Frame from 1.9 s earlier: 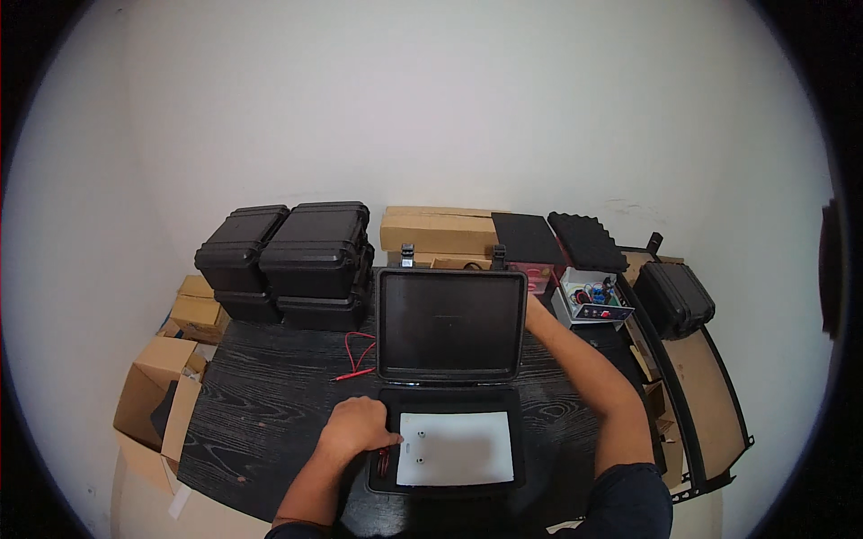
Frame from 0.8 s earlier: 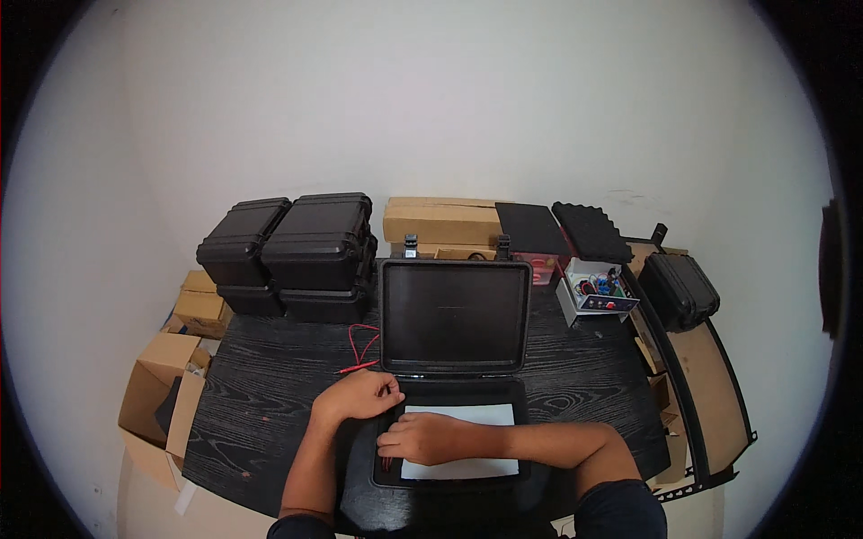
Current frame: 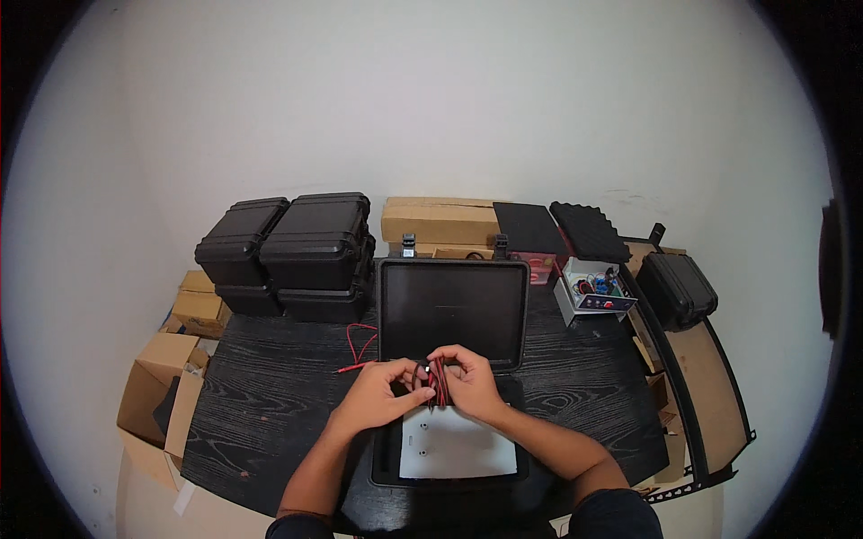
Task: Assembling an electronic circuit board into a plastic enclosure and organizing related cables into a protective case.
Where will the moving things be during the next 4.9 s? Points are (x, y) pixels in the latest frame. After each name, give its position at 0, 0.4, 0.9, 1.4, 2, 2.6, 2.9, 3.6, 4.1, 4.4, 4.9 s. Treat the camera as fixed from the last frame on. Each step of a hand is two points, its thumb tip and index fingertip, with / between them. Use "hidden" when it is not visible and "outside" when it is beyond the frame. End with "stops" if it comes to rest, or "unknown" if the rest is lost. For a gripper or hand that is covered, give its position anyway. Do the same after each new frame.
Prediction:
red and black clip lead bundle: (434, 381) (431, 377) (447, 362) (440, 365) (443, 349) (461, 350) (570, 255) (473, 247) hidden hidden hidden
left hand: (429, 388)/(425, 377) (429, 382)/(430, 380) (397, 349)/(409, 356) (415, 367)/(420, 363) (398, 356)/(409, 327) (446, 409)/(464, 389) (452, 407)/(466, 395) (445, 395)/(450, 391) stops
right hand: (437, 364)/(429, 355) (439, 362)/(431, 355) (530, 323)/(491, 352) (500, 329)/(467, 337) (514, 336)/(502, 296) (488, 349)/(502, 298) (591, 248)/(595, 227) (485, 225)/(474, 247) (488, 265)/(479, 273) (486, 269)/(475, 275) (488, 274)/(480, 273)

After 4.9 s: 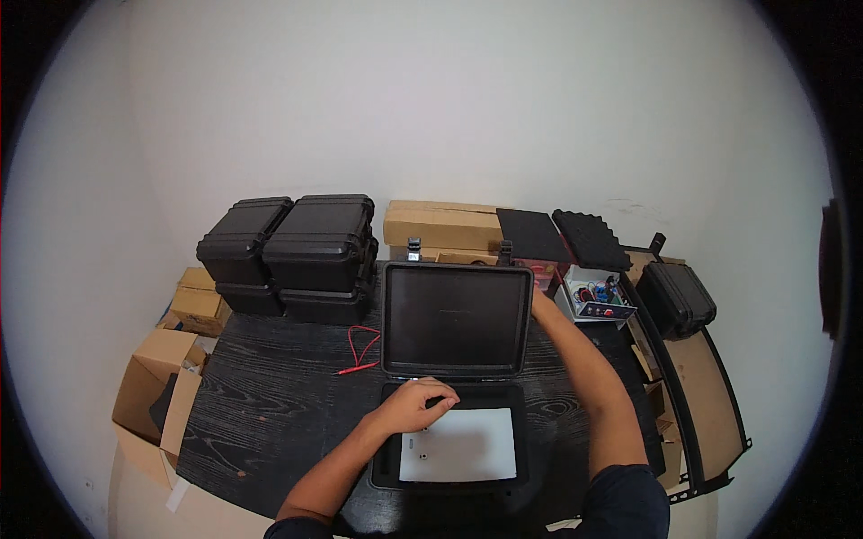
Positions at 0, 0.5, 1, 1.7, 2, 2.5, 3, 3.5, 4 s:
white electronic device enclosure: (458, 446) (458, 446) (458, 446) (460, 446) (456, 432) (557, 386) (577, 412) (567, 421) (575, 416)
black foam insert with cutouts: (394, 453) (394, 453) (394, 453) (394, 453) (394, 453) (394, 453) (394, 453) (394, 453) (454, 435)
left hand: (454, 402)/(457, 398) (430, 399)/(433, 390) (407, 402)/(409, 382) (396, 418)/(408, 383) (394, 419)/(410, 384) (399, 419)/(412, 384) (401, 420)/(411, 385) (409, 414)/(411, 385) (408, 413)/(406, 390)
right hand: (491, 279)/(483, 278) (512, 297)/(509, 283) (449, 412)/(442, 398) (421, 432)/(426, 405) (449, 411)/(452, 378) (589, 343)/(590, 312) (585, 380)/(585, 356) (540, 410)/(532, 386) (497, 408)/(500, 386)

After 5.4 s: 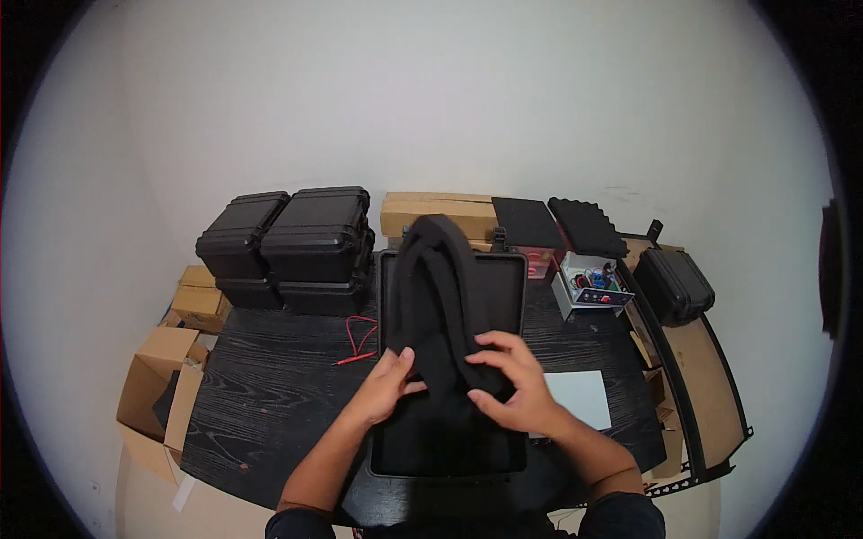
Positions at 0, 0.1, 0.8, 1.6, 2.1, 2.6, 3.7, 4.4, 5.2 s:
black foam insert with cutouts: (434, 313) (442, 309) (128, 371) (169, 414) (169, 411) (168, 405) (149, 403) stops
flat black foam sheet: hidden hidden (429, 429) (429, 429) (429, 429) (429, 429) (439, 430) (475, 389) (529, 204)
left hand: (417, 353)/(420, 340) (416, 356)/(410, 332) (120, 399)/(108, 381) (151, 397)/(149, 401) (160, 409)/(148, 402) (163, 418)/(163, 415) (393, 417)/(394, 390) (380, 409)/(396, 396) (374, 416)/(399, 404)
right hand: (476, 392)/(475, 358) (461, 397)/(450, 359) (458, 428)/(448, 421) (465, 429)/(458, 421) (465, 430)/(458, 423) (463, 432)/(456, 423) (453, 427)/(464, 400) (554, 377)/(557, 354) (551, 224)/(560, 209)

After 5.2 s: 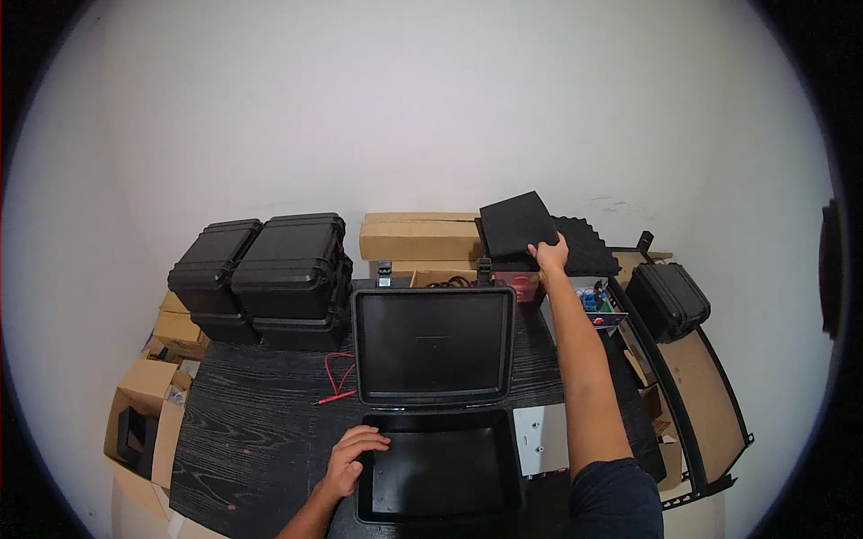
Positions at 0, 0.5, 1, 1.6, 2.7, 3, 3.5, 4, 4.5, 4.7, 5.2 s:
black hard case with sticker: (436, 407) (436, 407) (436, 407) (436, 410) (439, 461) (438, 461) (436, 462) (411, 442) (417, 425) (420, 418) (570, 339)
left hand: (360, 462)/(387, 444) (362, 461)/(387, 445) (363, 461)/(387, 445) (359, 460)/(371, 438) outside/(391, 509) (392, 537)/(389, 510) (356, 486)/(355, 453) (333, 503)/(332, 453) (348, 488)/(369, 452) (362, 492)/(367, 447) (429, 501)/(428, 460)
right hand: (540, 244)/(549, 227) (537, 247)/(545, 233) (544, 248)/(566, 234) (528, 308)/(517, 295) (490, 522)/(493, 486) (488, 521)/(496, 491) (482, 522)/(504, 463) (455, 517)/(521, 441) (457, 471)/(522, 416) (454, 479)/(515, 431) (609, 388)/(586, 368)

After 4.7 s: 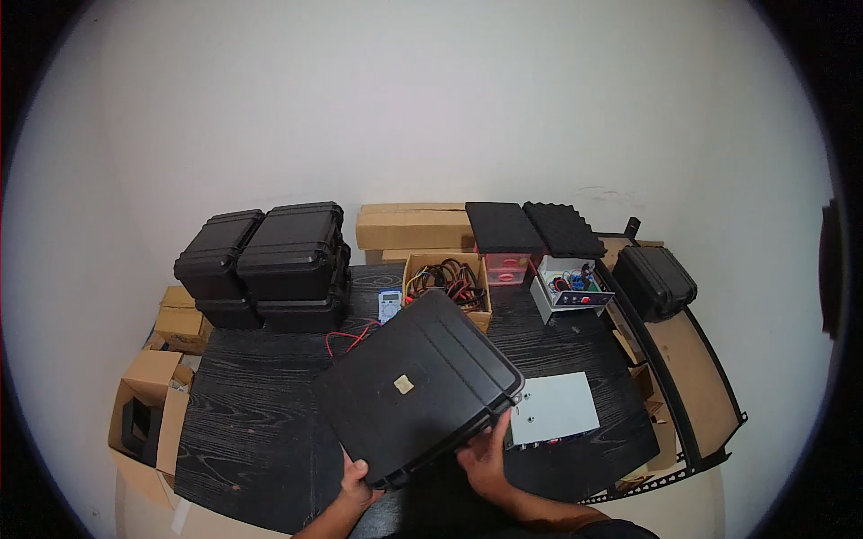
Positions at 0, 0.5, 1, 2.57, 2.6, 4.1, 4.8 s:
white electronic device enclosure: (554, 408) (554, 408) (554, 408) (554, 408) (554, 408) (447, 425) (445, 424)
black hard case with sticker: (417, 388) (554, 310) (692, 265) (674, 254) (673, 254) (670, 246) (670, 246)
left hand: (363, 463)/(367, 423) (428, 471)/(426, 432) (414, 461)/(415, 440) (416, 459)/(417, 440) (419, 458)/(420, 439) (414, 463)/(401, 417) (459, 462)/(468, 397)
right hand: (451, 449)/(508, 403) (594, 357)/(573, 342) (715, 275)/(716, 291) (703, 251)/(707, 282) (708, 255)/(718, 283) (456, 463)/(425, 404) (487, 381)/(482, 380)

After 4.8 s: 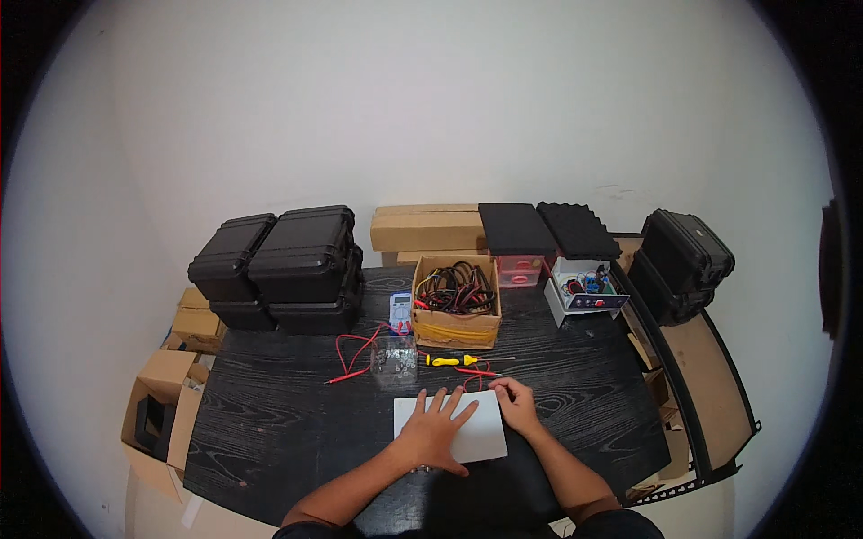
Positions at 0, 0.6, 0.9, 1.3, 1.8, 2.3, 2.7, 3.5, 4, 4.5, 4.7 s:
white electronic device enclosure: (450, 429) (460, 399) (450, 398) (452, 399) (456, 398) (457, 398) (459, 397) (459, 397) (454, 397) (448, 388) (450, 388)
yellow and black screwdriver: (458, 360) (458, 360) (458, 360) (458, 360) (458, 360) (433, 360) (541, 301) (511, 378) (498, 369) (497, 358) (490, 355)
left hand: (463, 467)/(475, 401) (450, 451)/(442, 361) (442, 445)/(423, 362) (446, 455)/(428, 367) (458, 448)/(474, 392) (458, 440)/(484, 409) (459, 440)/(483, 410) (459, 439)/(476, 412) (459, 440)/(470, 412) (457, 429)/(468, 399) (460, 430)/(471, 398)
right hand: (498, 386)/(493, 384) (496, 391)/(490, 385) (489, 397)/(483, 391) (485, 404)/(481, 390) (487, 396)/(480, 376) (468, 365)/(463, 353) (535, 315)/(529, 301) (516, 399)/(488, 368) (488, 405)/(468, 362) (489, 384)/(467, 352) (489, 380)/(465, 343)

